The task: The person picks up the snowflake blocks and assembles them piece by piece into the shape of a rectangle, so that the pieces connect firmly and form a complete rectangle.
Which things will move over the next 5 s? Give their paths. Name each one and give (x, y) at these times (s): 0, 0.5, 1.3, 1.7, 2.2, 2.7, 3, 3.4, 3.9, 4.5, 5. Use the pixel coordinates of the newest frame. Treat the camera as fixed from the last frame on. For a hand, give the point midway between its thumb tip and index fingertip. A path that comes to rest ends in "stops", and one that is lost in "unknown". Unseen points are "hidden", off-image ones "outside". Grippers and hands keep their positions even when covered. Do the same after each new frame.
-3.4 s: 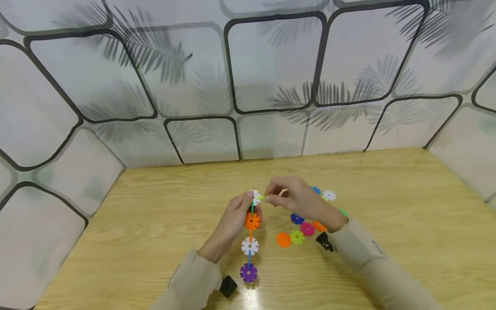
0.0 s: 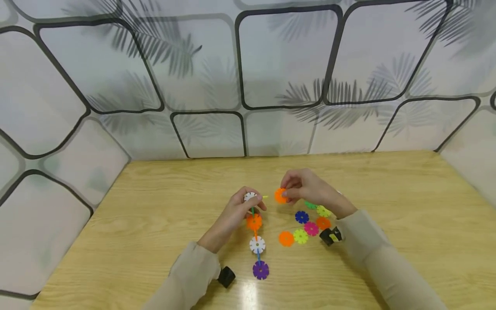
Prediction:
multicolored snowflake block chain: (256, 233) (261, 237) (260, 236) (260, 236) (260, 238) (261, 240) (263, 242) (261, 243) (258, 242) stops
orange snowflake block: (281, 196) (279, 199) (277, 198) (278, 199) (277, 201) (277, 203) (278, 205) (277, 206) (276, 206) stops
left hand: (260, 196) (264, 199) (263, 197) (263, 199) (264, 201) stops
right hand: (282, 193) (281, 195) (278, 193) (278, 195) (277, 197) (277, 199) (278, 201) (278, 201) (276, 202) (275, 200) (294, 183)

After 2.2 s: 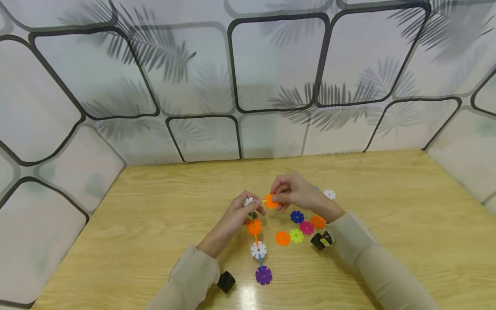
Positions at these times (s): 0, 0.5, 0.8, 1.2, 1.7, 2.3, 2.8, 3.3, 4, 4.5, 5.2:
right hand: (272, 197) (272, 199) (273, 201) (273, 202) (271, 202) (270, 200) (288, 184) (305, 176) (314, 180) (313, 189) (313, 192)

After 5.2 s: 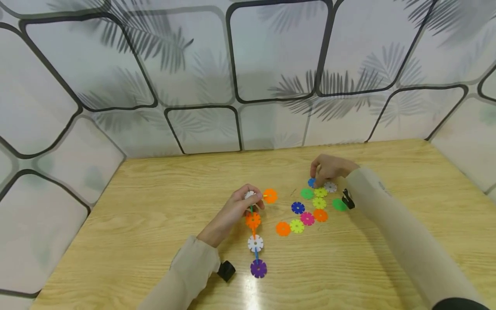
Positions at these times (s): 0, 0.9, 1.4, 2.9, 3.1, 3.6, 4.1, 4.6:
light blue snowflake block: (313, 183) (314, 173) (305, 174) (287, 196) (285, 197) (281, 197) stops
right hand: (314, 183) (314, 172) (306, 172) (288, 194) (287, 195) (285, 197) (282, 196) (281, 199)

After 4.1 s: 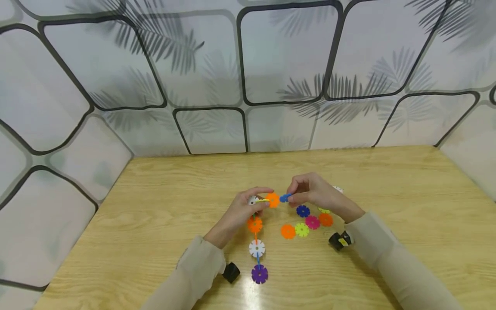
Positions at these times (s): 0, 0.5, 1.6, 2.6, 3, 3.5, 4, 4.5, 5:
green snowflake block: (312, 197) (312, 197) (312, 197) (312, 197) (312, 197) (312, 197) (311, 197) (310, 195) (304, 190)
right hand: (288, 199) (286, 201) (289, 200) (311, 188) (314, 191) (313, 198) (311, 198) (310, 192) (303, 188)

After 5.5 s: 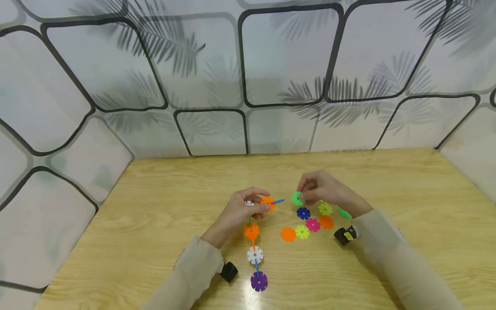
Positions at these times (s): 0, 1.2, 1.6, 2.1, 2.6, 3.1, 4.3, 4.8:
multicolored snowflake block chain: (253, 243) (253, 244) (253, 245) (253, 246) (255, 246) (255, 245) (255, 244) (277, 256)
orange snowflake block: (267, 204) (267, 204) (268, 206) (268, 206) (269, 206) (269, 205) (267, 205) (271, 213)
green snowflake block: (298, 199) (291, 202) (292, 204) (291, 203) (291, 203) (289, 202) (287, 200) (283, 197)
right hand: (299, 195) (293, 197) (292, 200) (292, 199) (291, 198) (289, 197) (286, 195) (279, 190)

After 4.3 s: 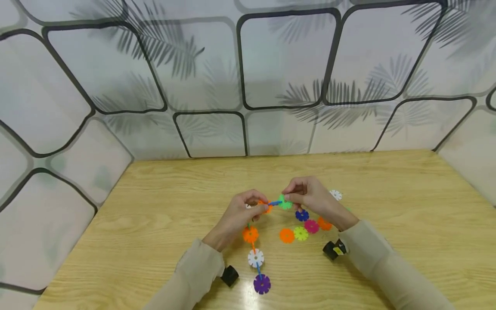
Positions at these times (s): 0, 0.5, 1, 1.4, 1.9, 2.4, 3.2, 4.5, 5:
multicolored snowflake block chain: (253, 246) (275, 258) (286, 268) (282, 261) (284, 260) (292, 258) stops
orange snowflake block: (266, 207) (270, 215) (269, 226) (263, 224) (260, 225) (263, 230) stops
light blue snowflake block: (275, 203) (275, 206) (274, 214) (268, 210) (263, 212) (265, 217) stops
green snowflake block: (285, 201) (282, 199) (279, 205) (271, 202) (265, 204) (265, 208) stops
white snowflake block: (336, 195) (336, 195) (336, 195) (336, 195) (336, 195) (335, 195) (337, 194) (325, 187) (311, 192)
left hand: (270, 206) (271, 201) (274, 211) (268, 209) (264, 212) (265, 217) stops
right hand: (285, 196) (278, 192) (280, 193) (312, 187) (333, 189) (336, 192) (336, 193) (323, 184) (313, 189)

